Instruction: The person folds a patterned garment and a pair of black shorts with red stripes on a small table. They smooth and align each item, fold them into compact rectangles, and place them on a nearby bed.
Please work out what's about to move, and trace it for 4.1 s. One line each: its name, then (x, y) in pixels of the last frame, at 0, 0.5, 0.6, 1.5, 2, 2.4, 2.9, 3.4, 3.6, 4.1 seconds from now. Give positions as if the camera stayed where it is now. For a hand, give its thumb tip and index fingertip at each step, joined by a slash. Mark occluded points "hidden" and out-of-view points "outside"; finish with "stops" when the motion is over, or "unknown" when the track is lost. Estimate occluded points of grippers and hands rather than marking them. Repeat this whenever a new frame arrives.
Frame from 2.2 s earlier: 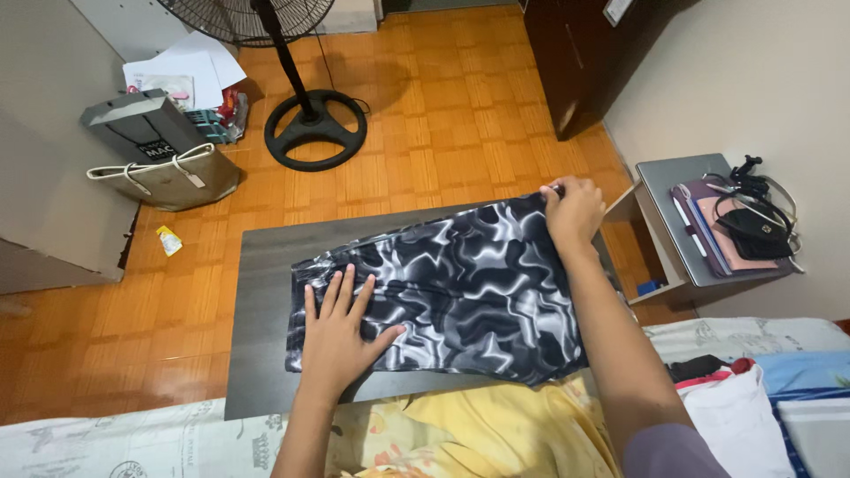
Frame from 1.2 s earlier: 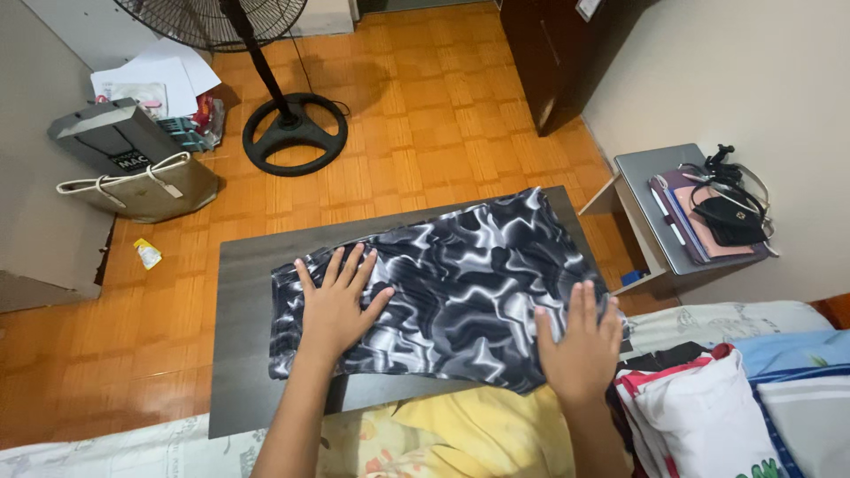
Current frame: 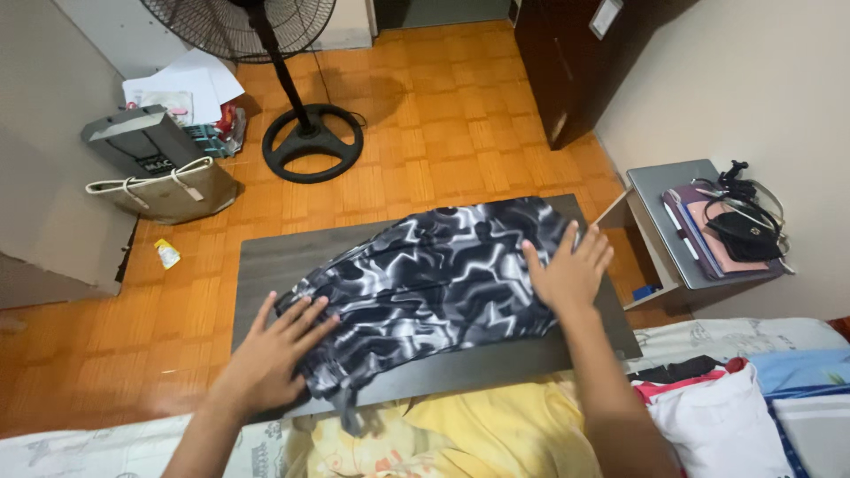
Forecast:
black and white marble-patterned shorts: (428, 289) (455, 292) (461, 292) (459, 296) (497, 315) (454, 335) (452, 335) (457, 294) (460, 341) (469, 320)
left hand: (300, 374)/(339, 313) (392, 421)/(421, 375) (405, 408)/(424, 365) (404, 405)/(432, 378) (469, 439)/(494, 413) (474, 467)/(477, 455) (469, 460)/(476, 446) (475, 409)/(475, 355) (485, 344)/(491, 312) (465, 327)/(459, 341)
right hand: (529, 246)/(580, 224) (556, 239)/(583, 228) (562, 265)/(582, 281) (535, 266)/(546, 284) (600, 256)/(589, 254) (435, 282)/(438, 241) (433, 278)/(437, 241) (502, 431)/(488, 362) (518, 465)/(485, 437) (521, 310)/(504, 296)

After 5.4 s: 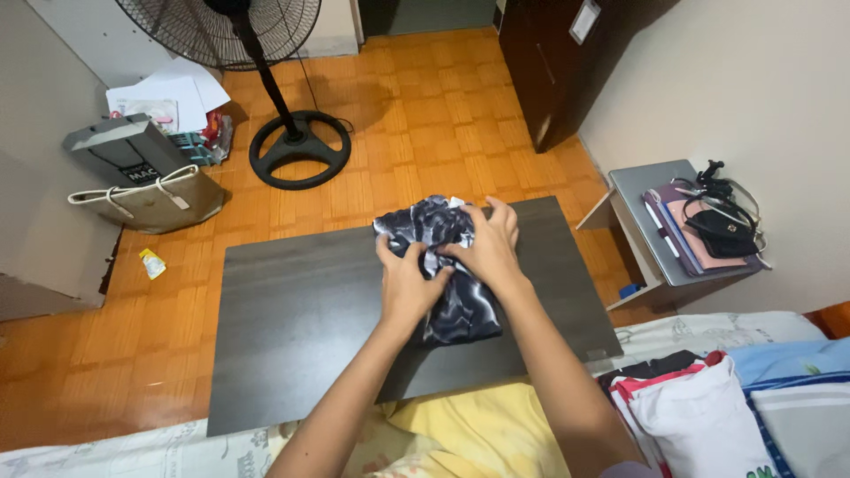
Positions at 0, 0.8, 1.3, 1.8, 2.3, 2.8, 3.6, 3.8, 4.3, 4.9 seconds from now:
black and white marble-patterned shorts: (444, 275) (432, 277) (442, 273) (469, 325) (468, 307) (468, 310) (466, 312) (462, 312) stops
left hand: (450, 270)/(424, 248) (405, 235)/(366, 237) (421, 236)/(408, 227) (440, 389)/(434, 370) (439, 345)/(417, 326) (454, 348)/(436, 308) (452, 374)/(457, 334) (444, 366)/(445, 332) (425, 386)/(432, 358) (437, 377)/(400, 353)
right hand: (443, 254)/(465, 209) (433, 255)/(439, 240) (457, 255)/(485, 229) (534, 337)/(521, 313) (550, 342)/(557, 319) (520, 362)/(544, 285) (521, 370)/(534, 343) (524, 359)/(522, 323) (530, 368)/(529, 333) (533, 375)/(541, 357)

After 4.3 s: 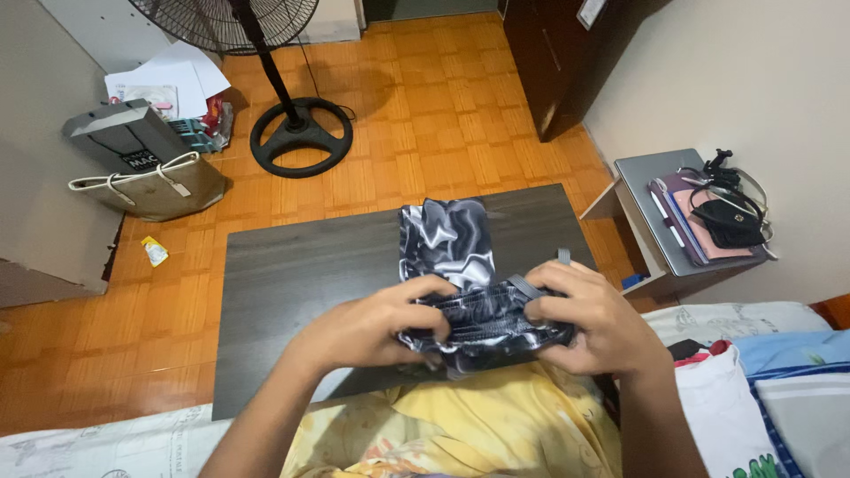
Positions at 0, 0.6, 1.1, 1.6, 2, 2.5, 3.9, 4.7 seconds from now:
black and white marble-patterned shorts: (467, 295) (462, 291) (455, 304) (448, 324) (454, 276) (451, 273) (444, 276) (677, 357)
left hand: (430, 366)/(437, 339) (441, 357)/(405, 333) (426, 405)/(402, 377) (422, 447)/(406, 420) (424, 237)/(399, 204) (439, 255)/(440, 229) (436, 323)/(436, 293) (368, 293)/(367, 274)
right hand: (535, 350)/(535, 315) (537, 357)/(546, 339) (537, 401)/(522, 308) (546, 446)/(523, 412) (489, 257)/(490, 209) (471, 247)/(487, 217) (456, 283)/(456, 272) (682, 411)/(699, 376)

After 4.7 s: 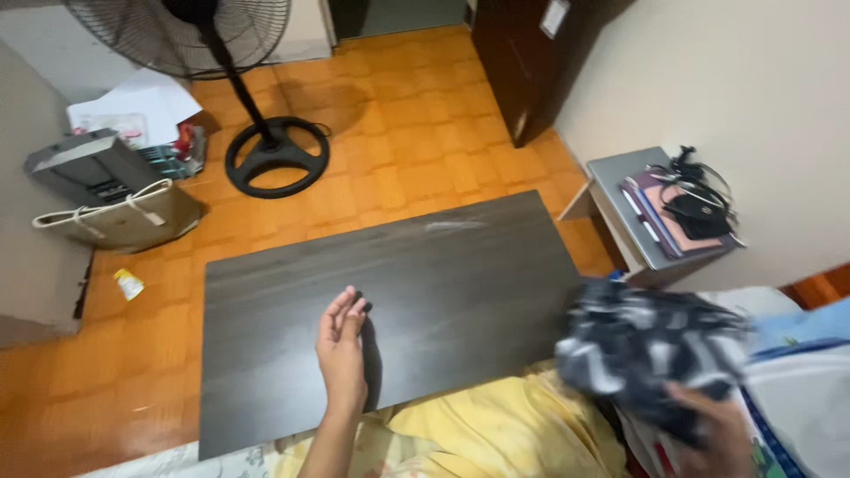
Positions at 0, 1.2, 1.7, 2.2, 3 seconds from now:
black and white marble-patterned shorts: (651, 352) (848, 404) (827, 404) stops
left hand: (351, 313)/(350, 294) (300, 317)/(290, 300) (288, 325)/(280, 309) (230, 355)/(214, 340) outside
right hand: (666, 404)/(679, 368) (826, 432)/(846, 426) unknown

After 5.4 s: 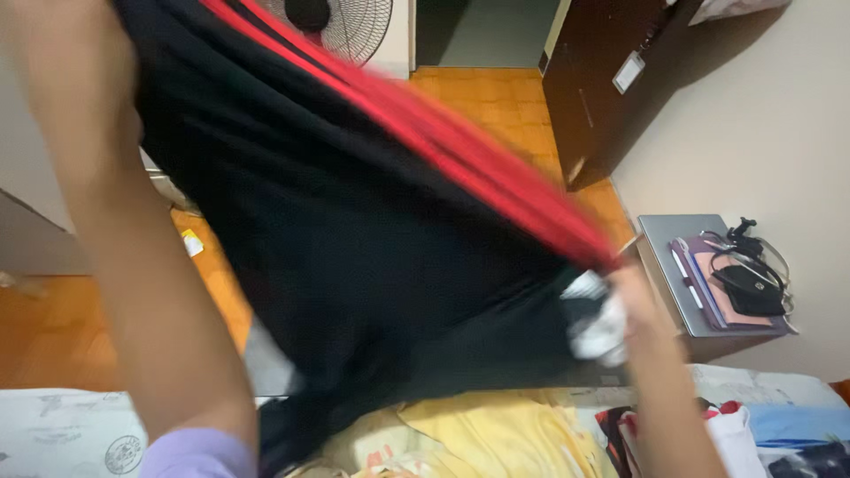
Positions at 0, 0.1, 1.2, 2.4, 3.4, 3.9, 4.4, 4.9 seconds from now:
black shorts with red stripes: (365, 239) (392, 244) (457, 151) (458, 356) (452, 362) (451, 364) (425, 361) (419, 376)
left hand: outside (196, 28)/(199, 38) unknown
right hand: (589, 264)/(572, 246) (657, 219)/(637, 204) (849, 6)/(824, 1) (536, 283)/(551, 258) (533, 257)/(533, 242) (534, 260)/(530, 248) (577, 268)/(584, 262) (658, 253)/(631, 215)

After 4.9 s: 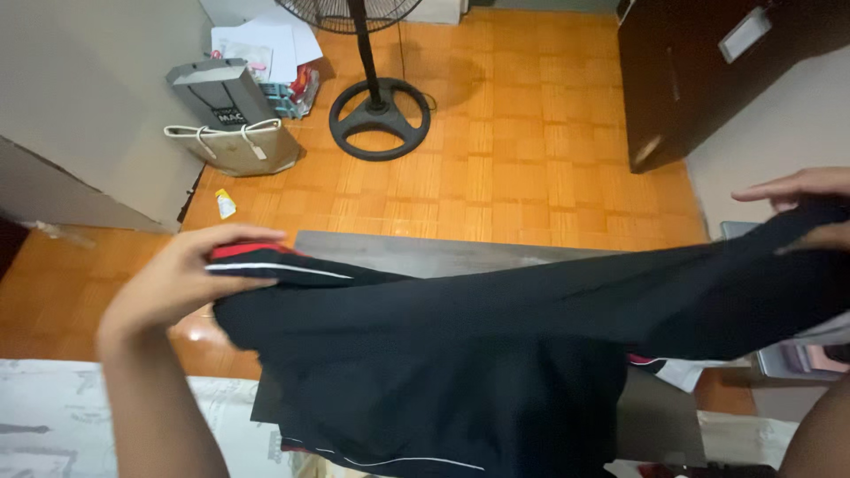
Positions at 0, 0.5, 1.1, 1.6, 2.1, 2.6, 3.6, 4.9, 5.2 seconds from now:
black shorts with red stripes: (452, 365) (449, 323) (448, 333) (452, 333) (456, 338) (456, 338) (460, 334) (517, 334) (504, 317)
left hand: (266, 282)/(276, 237) (279, 190)/(278, 182) (298, 205)/(307, 214) (251, 224)/(268, 239) (243, 285)/(233, 289) (323, 433)/(307, 404) (109, 391)/(141, 370) (283, 352)/(291, 339) (360, 329)/(335, 331)
right hand: (746, 254)/(719, 204) (725, 209)/(714, 196) (676, 266)/(682, 256) (707, 330)/(697, 311) (670, 427)/(693, 441) (573, 463)/(575, 432) (709, 431)/(723, 344) (810, 139)/outside (574, 193)/(608, 189)

